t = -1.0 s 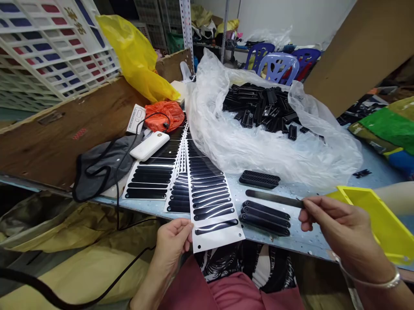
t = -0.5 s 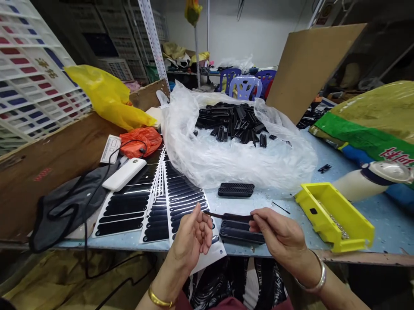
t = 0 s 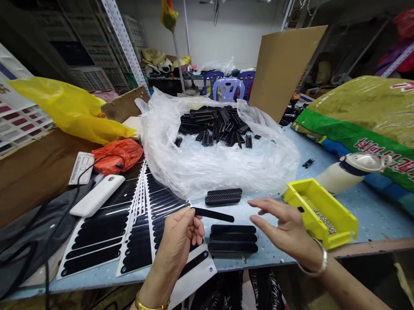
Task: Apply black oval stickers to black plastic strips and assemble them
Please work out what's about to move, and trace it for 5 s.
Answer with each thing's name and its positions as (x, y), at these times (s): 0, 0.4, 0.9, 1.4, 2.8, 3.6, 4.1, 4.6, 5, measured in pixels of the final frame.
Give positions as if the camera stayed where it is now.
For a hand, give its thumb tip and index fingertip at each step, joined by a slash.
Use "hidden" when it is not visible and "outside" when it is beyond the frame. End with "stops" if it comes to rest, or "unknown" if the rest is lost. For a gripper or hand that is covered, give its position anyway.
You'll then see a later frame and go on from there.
black oval sticker: (213, 214) (221, 207) (234, 206) (240, 192) (224, 207) stops
black plastic lattice strip: (223, 201) (223, 201) (223, 201) (224, 202) (224, 213) stops
left hand: (198, 207)/(201, 219) (208, 199)/(210, 211) (212, 203)/(211, 206) (213, 206)/(213, 207) (212, 213)/(214, 210) (211, 210)/(213, 208) (212, 210)/(214, 208) (214, 202)/(213, 206) (216, 203)/(213, 207)
right hand: (253, 217)/(248, 208) (229, 210)/(227, 208) (249, 209)/(243, 209) (245, 194)/(242, 195) (235, 207)/(232, 208) (235, 209)/(234, 210) (235, 210)/(237, 214) stops

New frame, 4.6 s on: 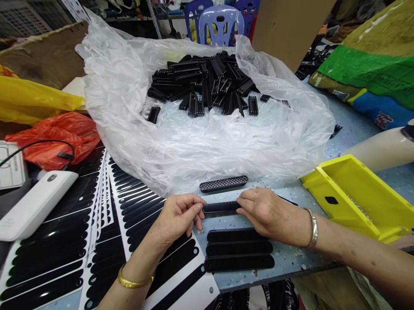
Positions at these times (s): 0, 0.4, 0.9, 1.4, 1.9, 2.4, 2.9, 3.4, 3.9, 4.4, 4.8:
black oval sticker: (222, 207) (223, 207) (223, 207) (224, 206) (226, 208) (226, 207) (227, 208) (228, 207) (230, 206) stops
black plastic lattice strip: (222, 213) (223, 213) (223, 212) (224, 212) (226, 212) (226, 212) (227, 212) (227, 211) (230, 211) stops
left hand: (208, 204)/(208, 207) (211, 204)/(208, 207) (211, 202)/(210, 207) (213, 204)/(209, 207) (216, 204)/(214, 205) (215, 209)/(215, 206) stops
right hand: (239, 209)/(244, 214) (239, 209)/(244, 214) (240, 209)/(244, 214) (240, 207)/(244, 212) (239, 208)/(245, 213) (240, 210)/(238, 206) (242, 209)/(235, 202) (242, 208)/(236, 200) (246, 215)/(243, 197) (250, 207)/(253, 198) (245, 192)/(263, 203)

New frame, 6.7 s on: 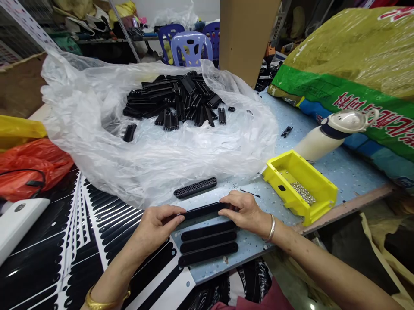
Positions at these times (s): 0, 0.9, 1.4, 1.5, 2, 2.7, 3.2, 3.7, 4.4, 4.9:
black oval sticker: (203, 209) (212, 207) (208, 209) (209, 209) (206, 209) (207, 209) (207, 208) (197, 216) (189, 217) (198, 228)
black plastic lattice strip: (203, 212) (212, 210) (208, 212) (209, 212) (206, 211) (207, 212) (208, 211) (197, 219) (190, 221) (198, 231)
left hand: (182, 216)/(187, 213) (211, 212)/(212, 210) (211, 213)/(212, 212) (211, 213)/(212, 212) (210, 213)/(209, 212) (207, 210)/(208, 206) (206, 203)/(205, 211) (175, 211)/(177, 227) (175, 214)/(178, 223) (164, 233)/(170, 234)
right hand: (218, 210)/(219, 206) (222, 201)/(219, 201) (217, 203)/(220, 209) (218, 203)/(221, 209) (210, 206)/(218, 210) (218, 205)/(219, 207) (215, 204)/(225, 211) (210, 202)/(213, 208) (191, 205)/(196, 207) (188, 221)/(196, 227)

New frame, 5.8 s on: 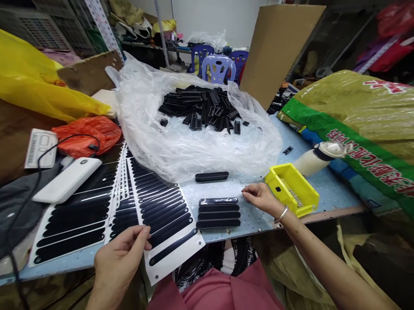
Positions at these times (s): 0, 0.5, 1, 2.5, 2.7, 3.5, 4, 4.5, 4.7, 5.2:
thin black pin tool: hidden hidden (252, 193) (247, 197) (244, 195) hidden hidden hidden (233, 193) (233, 192)
left hand: (151, 228)/(149, 231) (194, 200)/(195, 198) (192, 196)/(193, 193) (228, 197)/(228, 197) (228, 198)/(228, 199) (228, 198)/(228, 200) (227, 198)/(225, 203) (228, 199)/(228, 200) (229, 199)/(228, 201) (227, 199)/(224, 199)
right hand: (243, 194)/(241, 198) (236, 199)/(232, 199) (256, 194)/(256, 199) (251, 198)/(251, 203) (246, 194)/(247, 201) (237, 193)/(240, 200) (234, 199)/(234, 201) (235, 193)/(235, 196) (237, 191)/(236, 195) (237, 191)/(238, 198)

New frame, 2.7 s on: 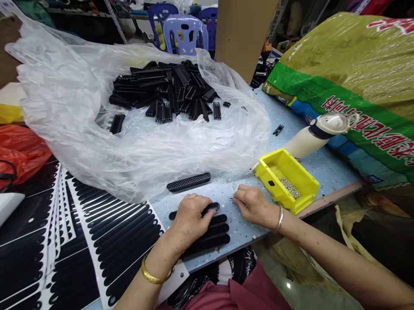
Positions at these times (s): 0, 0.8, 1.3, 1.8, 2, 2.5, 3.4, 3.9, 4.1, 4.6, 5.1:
black oval sticker: (207, 208) (207, 208) (207, 209) (207, 209) (207, 208) (208, 207) (200, 197) (189, 193) (195, 191) (208, 207) (197, 215)
black plastic lattice strip: (207, 210) (207, 209) (207, 211) (207, 211) (208, 210) (208, 209) (202, 200) (191, 196) (197, 198) (208, 210) (197, 217)
thin black pin tool: (232, 198) hidden hidden hidden (217, 199) (218, 199) (219, 203) (212, 182) (209, 189) (219, 203) (230, 219)
left hand: (212, 208)/(213, 208) (212, 209)/(212, 211) (211, 208)/(209, 216) (212, 209)/(213, 211) (213, 209)/(213, 212) (211, 210)/(208, 210) (195, 206)/(199, 213) (189, 201)/(190, 200) (189, 205)/(196, 209) (197, 216)/(207, 199) (185, 224)/(201, 199)
right hand: (235, 198)/(237, 205) (223, 201)/(227, 209) (220, 210)/(220, 211) (220, 200)/(220, 205) (223, 197)/(221, 202) (222, 199)/(224, 206) (225, 201)/(222, 206) (214, 182)/(217, 188) (208, 190)/(209, 195) (215, 215)/(219, 218) (230, 211)/(233, 214)

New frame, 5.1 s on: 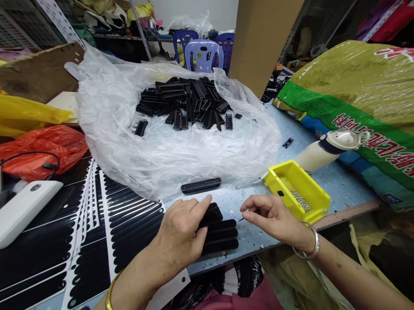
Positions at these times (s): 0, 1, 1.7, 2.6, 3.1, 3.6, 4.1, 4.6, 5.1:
black oval sticker: (211, 213) (217, 232) (217, 236) (213, 225) (202, 220) (203, 215) (205, 218) (200, 214) (190, 216)
black plastic lattice strip: (211, 215) (217, 235) (217, 239) (213, 228) (202, 222) (204, 218) (208, 219) (200, 216) (189, 218)
thin black pin tool: (241, 220) hidden hidden hidden (213, 206) hidden hidden hidden (194, 189)
left hand: (199, 221)/(215, 199) (199, 239)/(214, 230) (198, 243)/(212, 235) (200, 233)/(210, 226) (216, 218)/(211, 228) (206, 213)/(211, 217) (212, 211)/(218, 206) (214, 203)/(214, 201) (206, 197)/(204, 190)
right hand: (242, 212)/(244, 216) (232, 236)/(233, 248) (226, 232)/(230, 243) (217, 218)/(227, 225) (212, 216)/(222, 218) (211, 206)/(224, 213) (208, 204)/(218, 205) (198, 198)/(207, 194) (209, 206)/(213, 211)

